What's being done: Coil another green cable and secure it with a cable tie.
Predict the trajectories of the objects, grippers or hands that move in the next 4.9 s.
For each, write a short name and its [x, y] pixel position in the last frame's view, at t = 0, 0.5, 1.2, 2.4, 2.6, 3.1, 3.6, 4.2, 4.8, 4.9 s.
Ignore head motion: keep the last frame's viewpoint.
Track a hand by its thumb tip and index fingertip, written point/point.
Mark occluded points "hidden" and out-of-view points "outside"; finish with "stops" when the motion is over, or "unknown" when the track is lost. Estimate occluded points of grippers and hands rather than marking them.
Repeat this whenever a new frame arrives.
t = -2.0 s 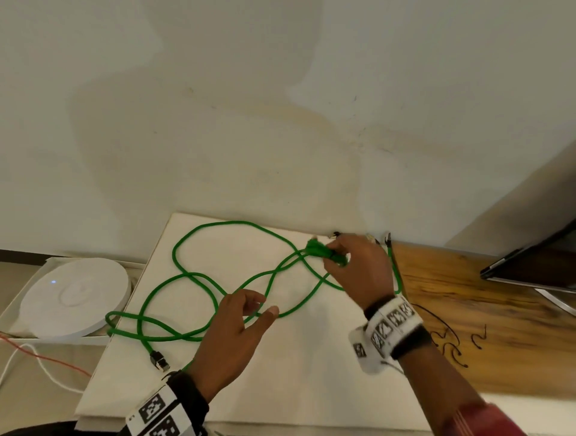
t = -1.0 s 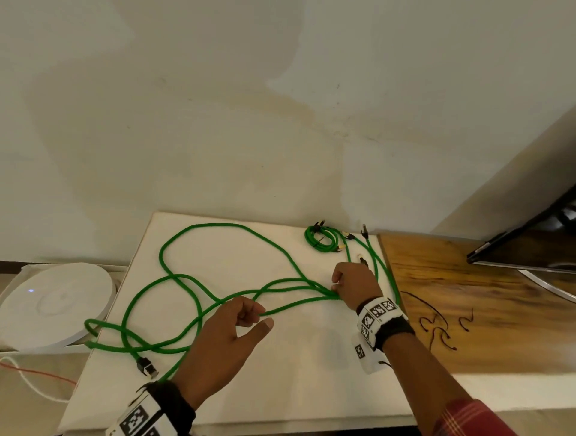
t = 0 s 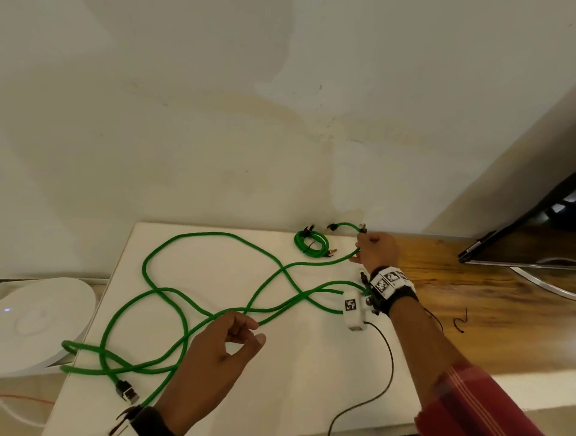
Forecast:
green ethernet cable: [189, 334] [173, 364] [265, 316] [305, 356] [313, 353] [313, 345] [282, 338] [274, 353] [303, 325] [303, 326]
left hand: [261, 335]/[255, 328] [270, 335]/[259, 302] [253, 323]/[251, 342] [300, 366]/[292, 374] [300, 368]/[298, 364] [294, 362]/[295, 349] [278, 354]/[278, 347] [253, 322]/[257, 320] [263, 369]/[304, 327] [265, 373]/[294, 369]
right hand: [359, 239]/[360, 241] [379, 306]/[366, 296] [306, 316]/[301, 339] [368, 278]/[369, 306] [367, 280]/[358, 291] [326, 296]/[309, 289] [275, 348]/[270, 367] [298, 318]/[270, 394] [331, 298]/[344, 332] [332, 297]/[338, 319]

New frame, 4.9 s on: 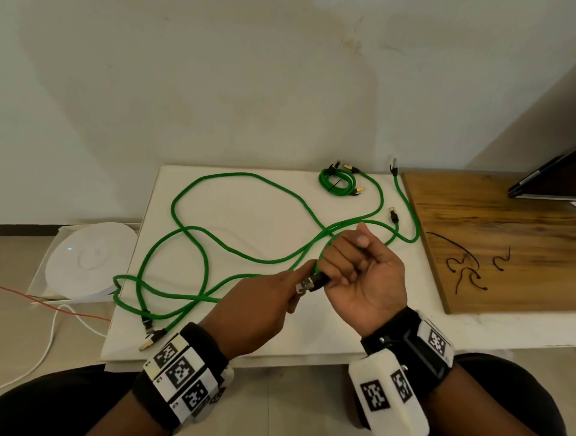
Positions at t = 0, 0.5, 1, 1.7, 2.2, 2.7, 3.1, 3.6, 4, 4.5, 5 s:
green ethernet cable: [324, 256] [356, 243] [328, 249] [302, 282] [325, 247] [337, 243] [352, 249] [340, 235] [289, 283] [291, 285] [313, 255]
left hand: [288, 297]/[315, 294] [297, 296]/[328, 277] [293, 274]/[300, 271] [278, 256]/[290, 243] [275, 256]/[287, 252] [306, 292]/[318, 275] [314, 296]/[318, 286] [315, 289]/[306, 273] [272, 240]/[262, 238] [270, 254]/[261, 236] [285, 251]/[291, 271]
right hand: [355, 227]/[360, 246] [358, 222]/[340, 217] [312, 250]/[294, 243] [322, 237]/[304, 306] [372, 213]/[354, 274] [386, 210]/[382, 252] [374, 220]/[367, 223] [321, 233]/[310, 233] [276, 276]/[274, 304] [306, 242]/[293, 312] [319, 234]/[348, 276]

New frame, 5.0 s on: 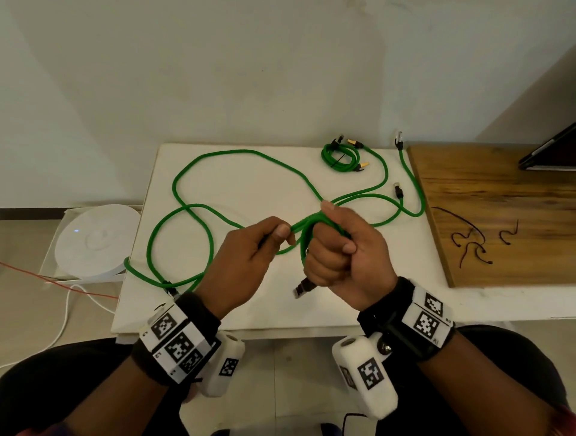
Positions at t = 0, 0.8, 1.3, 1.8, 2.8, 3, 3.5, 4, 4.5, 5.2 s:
green ethernet cable: [315, 227] [342, 224] [304, 242] [294, 253] [285, 243] [281, 237] [286, 243] [294, 245] [299, 246] [288, 241]
left hand: [286, 225]/[293, 244] [315, 273]/[308, 278] [292, 236]/[292, 252] [291, 218]/[284, 245] [275, 214]/[287, 238] [262, 209]/[277, 233] [269, 226]/[283, 224] [289, 253]/[280, 234] [296, 248]/[283, 232] [272, 225]/[277, 223]
right hand: [321, 206]/[350, 246] [347, 198]/[342, 209] [289, 237]/[290, 254] [289, 243]/[290, 269] [266, 251]/[273, 273] [269, 243]/[275, 250] [294, 222]/[279, 226] [293, 228]/[286, 226] [295, 227]/[288, 226] [295, 233]/[297, 216]

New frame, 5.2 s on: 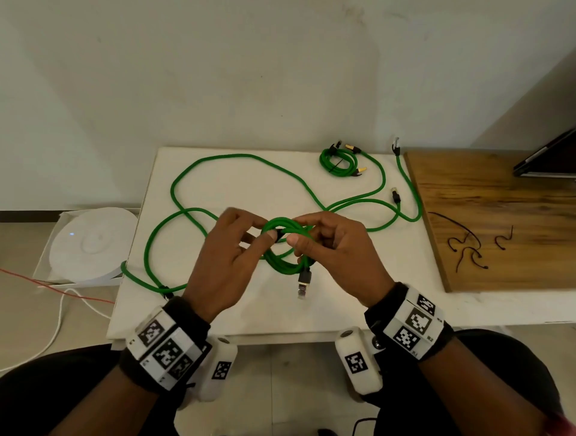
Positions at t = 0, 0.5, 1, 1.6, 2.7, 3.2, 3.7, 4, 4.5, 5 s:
green ethernet cable: [287, 245] [284, 256] [293, 264] [289, 262] [272, 280] [269, 279] [277, 270] [289, 268] [298, 269] [286, 260]
black cable tie: [455, 241] [455, 241] [455, 241] hidden [304, 245] [301, 264] [280, 269] [288, 265] [291, 247] [294, 230]
left hand: [271, 230]/[275, 228] [286, 234]/[293, 233] [294, 239]/[301, 240] [308, 233]/[295, 242] [287, 239]/[291, 260] [284, 241]/[287, 262] [284, 230]/[285, 249] [271, 261]/[294, 242] [302, 260]/[305, 244] [297, 247]/[293, 238]
right hand: [294, 237]/[295, 221] [304, 243]/[293, 238] [319, 262]/[320, 238] [457, 242]/[455, 243] [321, 244]/[305, 238] [302, 260]/[299, 258] [298, 264]/[286, 271] [301, 274]/[280, 267] [322, 283]/[287, 270] [304, 254]/[289, 258]

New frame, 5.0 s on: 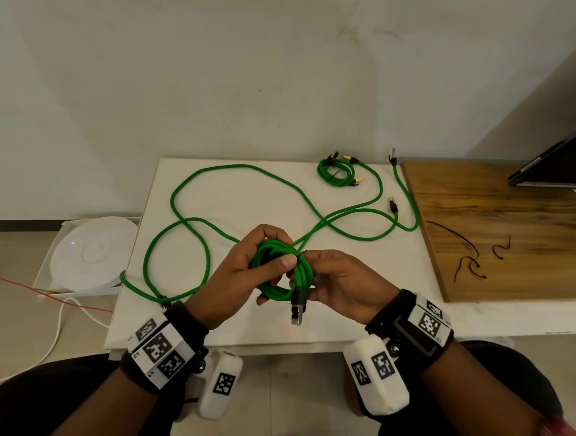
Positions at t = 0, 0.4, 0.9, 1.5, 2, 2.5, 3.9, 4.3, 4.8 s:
green ethernet cable: [283, 270] [271, 252] [277, 260] [279, 270] [280, 267] [281, 266] [279, 267] [278, 262] [283, 267]
black cable tie: [289, 239] [291, 225] [295, 229] [296, 236] [298, 238] [300, 235] [289, 252] [286, 247] [302, 236]
left hand: [293, 258]/[289, 249] [278, 236]/[278, 224] [287, 243]/[289, 239] [285, 250]/[295, 246] [285, 246]/[292, 243] [286, 246]/[293, 244] [286, 240]/[291, 241] [278, 238]/[286, 236] [287, 245]/[296, 241]
right hand: [301, 264]/[286, 269] [305, 236]/[293, 238] [304, 242]/[298, 239] [304, 248]/[301, 241] [309, 244]/[304, 234] [310, 244]/[306, 235] [307, 248]/[295, 252] [304, 256]/[291, 252] [313, 242]/[316, 223]

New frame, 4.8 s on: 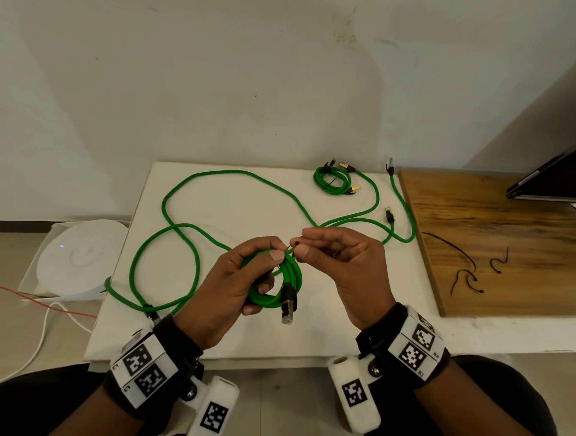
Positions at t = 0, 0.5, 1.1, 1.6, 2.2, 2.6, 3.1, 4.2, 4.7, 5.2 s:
green ethernet cable: [273, 279] [273, 279] [273, 281] [272, 279] [272, 280] [274, 282] [273, 281] [272, 289] [265, 295] [257, 263]
black cable tie: [290, 249] [290, 249] [289, 249] [289, 249] [289, 250] [292, 252] [290, 260] [294, 266] [289, 270] [288, 248]
left hand: [277, 256]/[287, 252] [278, 255]/[289, 252] [278, 256]/[289, 252] [277, 255]/[288, 253] [277, 255]/[288, 252] [281, 258]/[289, 257] [285, 260]/[278, 260] [285, 268]/[292, 265] [276, 267]/[286, 278] [267, 257]/[277, 260]
right hand: [305, 253]/[308, 233] [302, 254]/[306, 233] [302, 254]/[304, 234] [304, 253]/[306, 233] [300, 254]/[304, 233] [303, 255]/[309, 236] [298, 253]/[304, 238] [305, 256]/[300, 263] [296, 257]/[299, 266] [251, 288]/[253, 296]

